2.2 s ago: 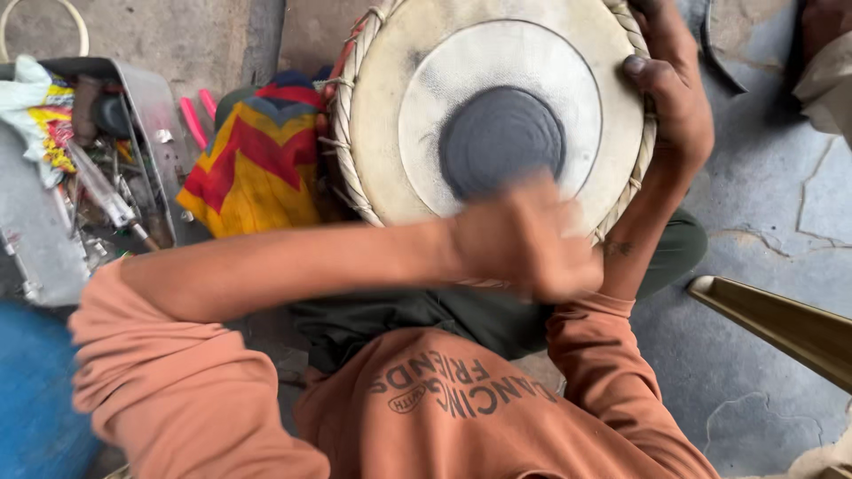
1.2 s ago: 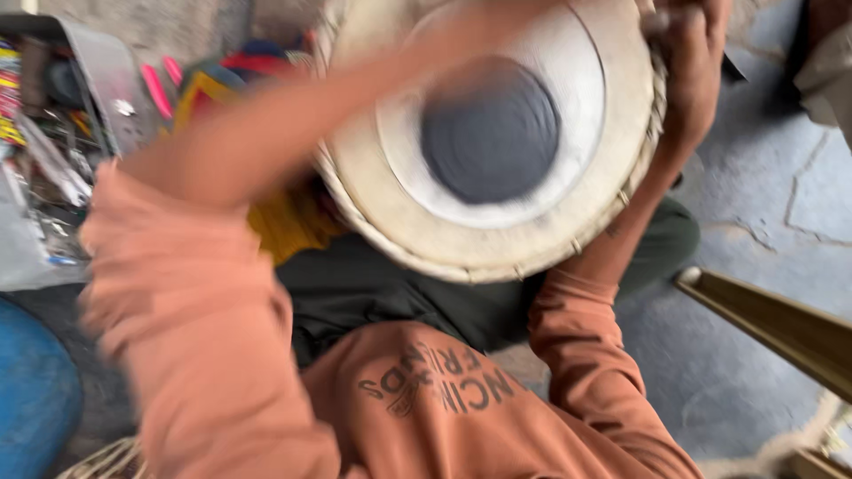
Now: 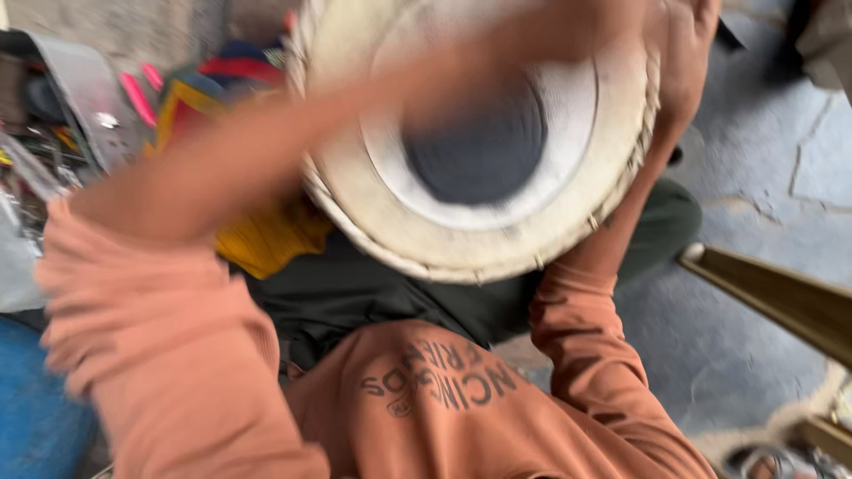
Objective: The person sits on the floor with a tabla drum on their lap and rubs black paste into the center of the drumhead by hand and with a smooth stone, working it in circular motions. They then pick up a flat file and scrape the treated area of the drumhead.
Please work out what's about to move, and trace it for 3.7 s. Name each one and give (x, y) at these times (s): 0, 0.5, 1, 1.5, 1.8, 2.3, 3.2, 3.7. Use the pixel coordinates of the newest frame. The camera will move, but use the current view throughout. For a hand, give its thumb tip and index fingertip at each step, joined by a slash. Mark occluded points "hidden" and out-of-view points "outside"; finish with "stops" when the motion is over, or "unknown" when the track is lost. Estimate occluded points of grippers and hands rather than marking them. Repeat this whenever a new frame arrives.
tabla drum: (479, 113) (467, 109) (483, 132) (469, 116) (473, 121) (470, 126) (463, 111) (461, 110)
smooth black stone: hidden hidden hidden hidden (379, 216) (575, 255) (501, 270) (545, 154)
left hand: (577, 156)/(576, 150) (539, 129)/(540, 120) (500, 215)/(454, 103) (292, 301)/(238, 240) (349, 245)/(290, 192) (398, 255)/(363, 233) (459, 234)/(470, 231) (424, 239)/(391, 194)
right hand: (658, 69)/(677, 19) (665, 91)/(683, 47) (654, 142)/(683, 98) (374, 222)/(356, 182) (372, 212)/(402, 133) (674, 138)/(620, 122) (684, 175)/(577, 166) (552, 100)/(561, 68)

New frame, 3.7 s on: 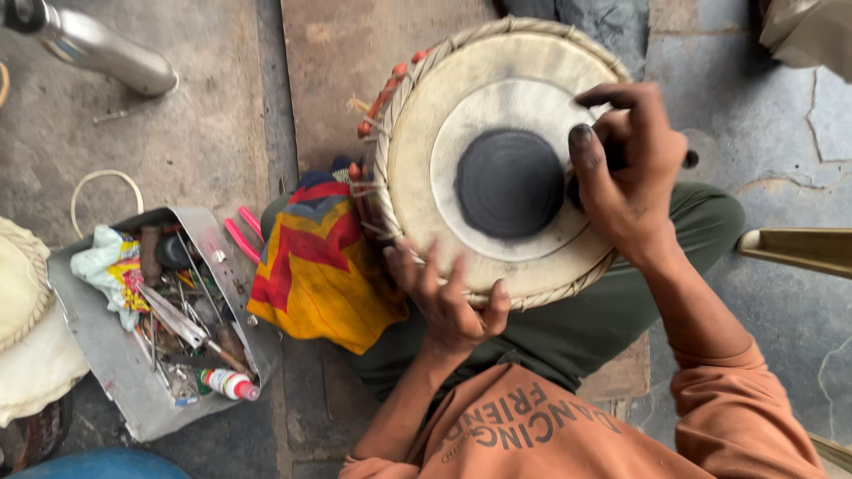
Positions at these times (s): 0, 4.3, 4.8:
tabla drum: (506, 170) (512, 172) (525, 175)
smooth black stone: (586, 184) (534, 377) (542, 358)
left hand: (502, 280)/(467, 249) (374, 162)/(336, 93) unknown
right hand: (578, 143)/(577, 119) (527, 370)/(526, 359) (551, 353)/(541, 329)

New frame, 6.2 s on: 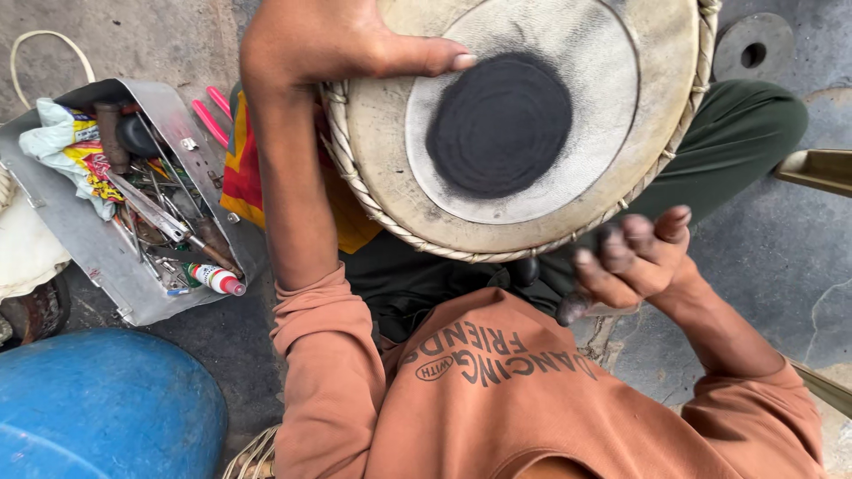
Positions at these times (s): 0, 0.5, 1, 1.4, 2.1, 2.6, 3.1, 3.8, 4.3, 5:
tabla drum: (516, 109) (517, 109) (518, 108) (522, 100) (527, 46) (550, 38) (548, 31) (542, 21) stops
smooth black stone: (524, 270) (524, 270) (524, 270) (524, 270) (524, 270) (524, 270) (524, 270) (550, 307) (569, 334) (533, 111)
right hand: (555, 301)/(567, 234) (570, 280)/(565, 235) (565, 272)/(559, 227) (554, 250)/(543, 208) outside outside outside outside outside outside

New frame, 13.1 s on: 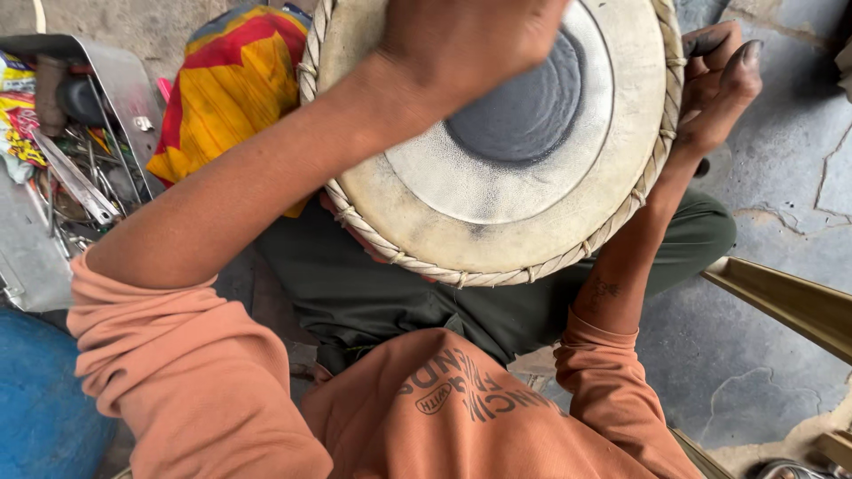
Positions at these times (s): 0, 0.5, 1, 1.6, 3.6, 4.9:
tabla drum: (493, 104) (441, 83) (483, 112) (469, 124) (424, 134) (454, 122)
smooth black stone: hidden hidden hidden hidden (375, 244) (390, 225)
right hand: (762, 75)/(697, 80) (720, 20)/(684, 46) unknown

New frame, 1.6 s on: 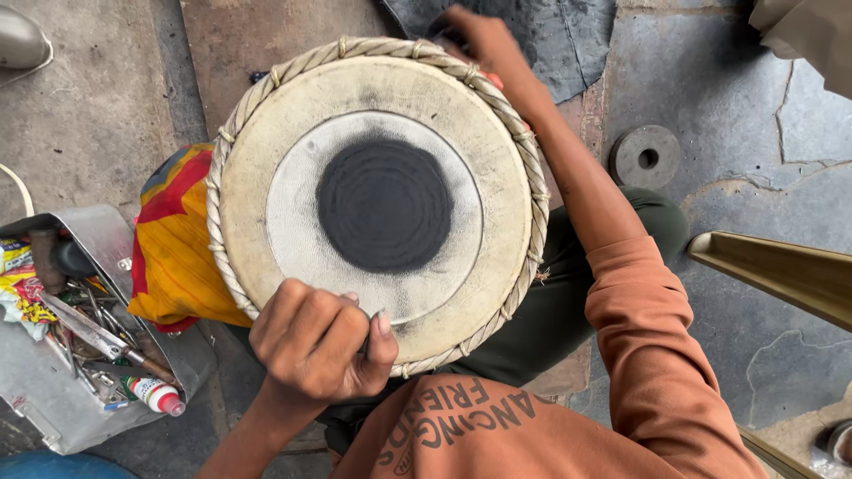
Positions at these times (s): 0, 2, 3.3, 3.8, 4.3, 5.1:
tabla drum: (378, 210) (348, 223) (367, 210) (369, 210) (384, 203) (404, 218)
smooth black stone: hidden (324, 340) (330, 322) (330, 321) (346, 329) hidden
left hand: (376, 310)/(353, 321) (319, 319)/(307, 328) (342, 301)/(330, 307) (343, 299)/(326, 317) (355, 311)/(341, 316) (442, 437)/(417, 443)

